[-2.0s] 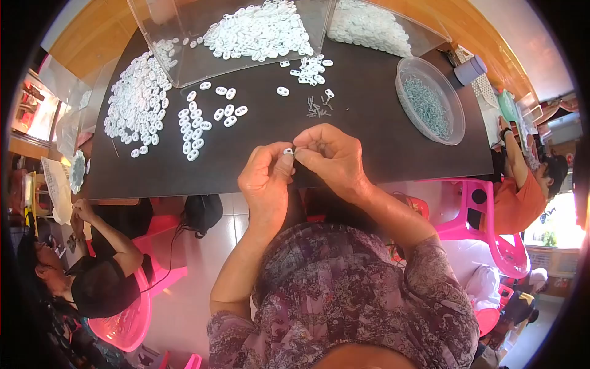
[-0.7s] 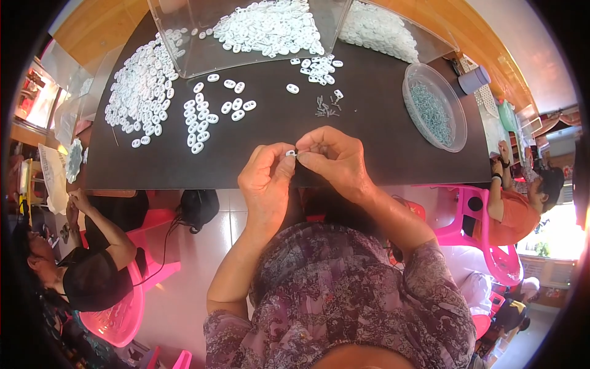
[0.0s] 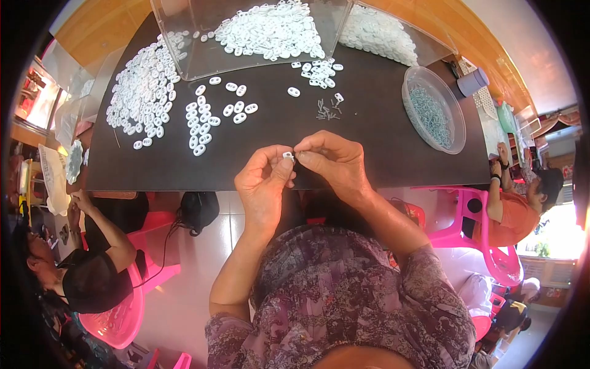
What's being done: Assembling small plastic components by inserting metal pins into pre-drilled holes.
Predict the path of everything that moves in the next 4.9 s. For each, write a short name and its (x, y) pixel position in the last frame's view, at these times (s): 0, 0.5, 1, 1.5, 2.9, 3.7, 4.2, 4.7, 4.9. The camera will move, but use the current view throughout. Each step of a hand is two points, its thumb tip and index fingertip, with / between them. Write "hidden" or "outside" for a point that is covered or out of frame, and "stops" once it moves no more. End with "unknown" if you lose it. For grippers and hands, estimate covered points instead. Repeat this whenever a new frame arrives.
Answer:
right hand: (304, 157)/(298, 151) (304, 155)/(300, 149) (303, 155)/(301, 150) (303, 155)/(300, 150) (301, 164)/(299, 163) stops

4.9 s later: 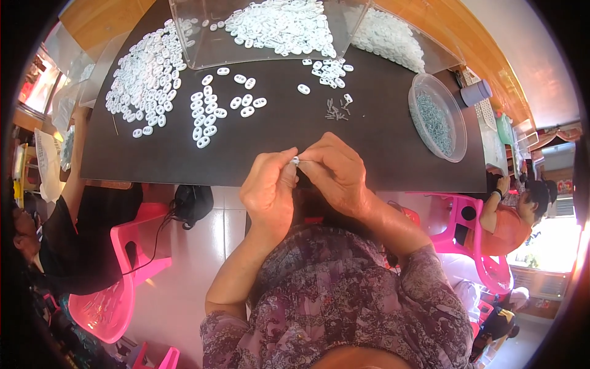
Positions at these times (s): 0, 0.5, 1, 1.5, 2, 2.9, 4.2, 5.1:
white oval plastic piece: (295, 161) (293, 160) (289, 161) (292, 162) (294, 165) (293, 166) (293, 159) (301, 137)
left hand: (294, 164)/(295, 152) (294, 163)/(291, 152) (290, 162)/(290, 154) (293, 164)/(294, 157) (295, 167)/(296, 158) (296, 169)/(294, 161) (293, 163)/(288, 154) (302, 141)/(298, 129)
right hand: (306, 162)/(305, 160) (306, 164)/(302, 157) (310, 157)/(303, 155) (315, 152)/(308, 160) (313, 161)/(306, 161) (308, 168)/(303, 162) (347, 142)/(346, 137) (358, 117)/(360, 117)

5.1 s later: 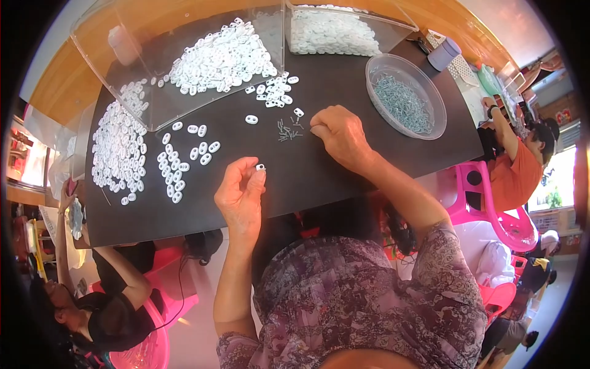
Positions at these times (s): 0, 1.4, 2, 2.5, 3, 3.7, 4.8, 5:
white oval plastic piece: (260, 168) (253, 178) (252, 184) (251, 187) (253, 190) stops
small metal pin: hidden (272, 157) (262, 181) (262, 188) (265, 190) (264, 192) (262, 193) hidden
left hand: (261, 171)/(256, 161) (254, 179)/(251, 171) (252, 186)/(250, 179) (252, 187)/(249, 184) (253, 192)/(252, 184) (257, 196)/(253, 186) stops
right hand: (316, 126)/(318, 126) (280, 152)/(276, 158) (270, 173)/(271, 178) (270, 189)/(271, 187) (272, 187)/(271, 184) (270, 194)/(269, 192) (266, 194)/(267, 193) (267, 190)/(269, 192)

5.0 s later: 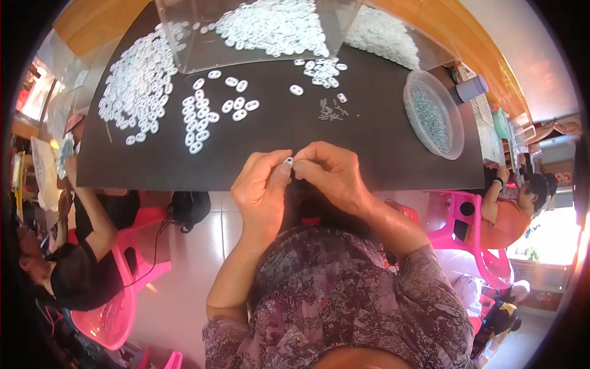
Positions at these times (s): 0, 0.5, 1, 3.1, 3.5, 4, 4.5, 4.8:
white oval plastic piece: (289, 161) (299, 159) (301, 152) (301, 152) (296, 152) (296, 160) stops
small metal pin: hidden hidden hidden hidden (317, 151) (306, 163) (300, 165) (300, 165)
left hand: (289, 165)/(288, 154) (300, 163)/(299, 155) (303, 156)/(303, 146) (301, 157)/(301, 148) (298, 154)/(297, 144) (298, 164)/(297, 153) (297, 167)/(296, 156) (296, 167)/(295, 158)
right hand: (298, 164)/(298, 166) (308, 163)/(311, 165) (347, 128)/(350, 126) (329, 126)/(332, 128) (321, 153)/(324, 144) (313, 164)/(311, 153) (307, 168)/(305, 156) (307, 168)/(305, 157)

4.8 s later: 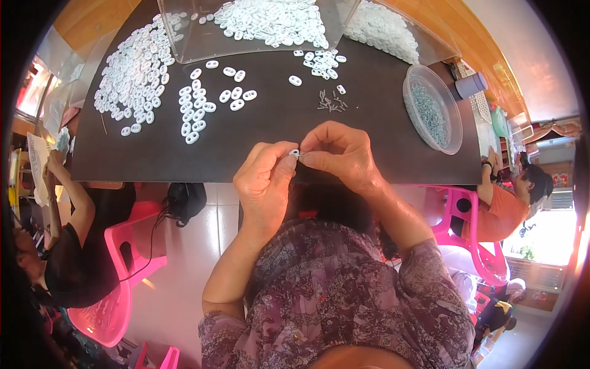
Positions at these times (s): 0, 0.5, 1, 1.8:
white oval plastic piece: (294, 153) (283, 155) (279, 160) (286, 160)
small metal pin: (300, 155) (291, 158) (288, 163) (294, 162)
left hand: (296, 157)/(295, 148) (284, 156)/(284, 148) (278, 157)/(280, 157) (286, 159)/(287, 155)
right hand: (307, 159)/(305, 147) (302, 161)/(300, 152) stops

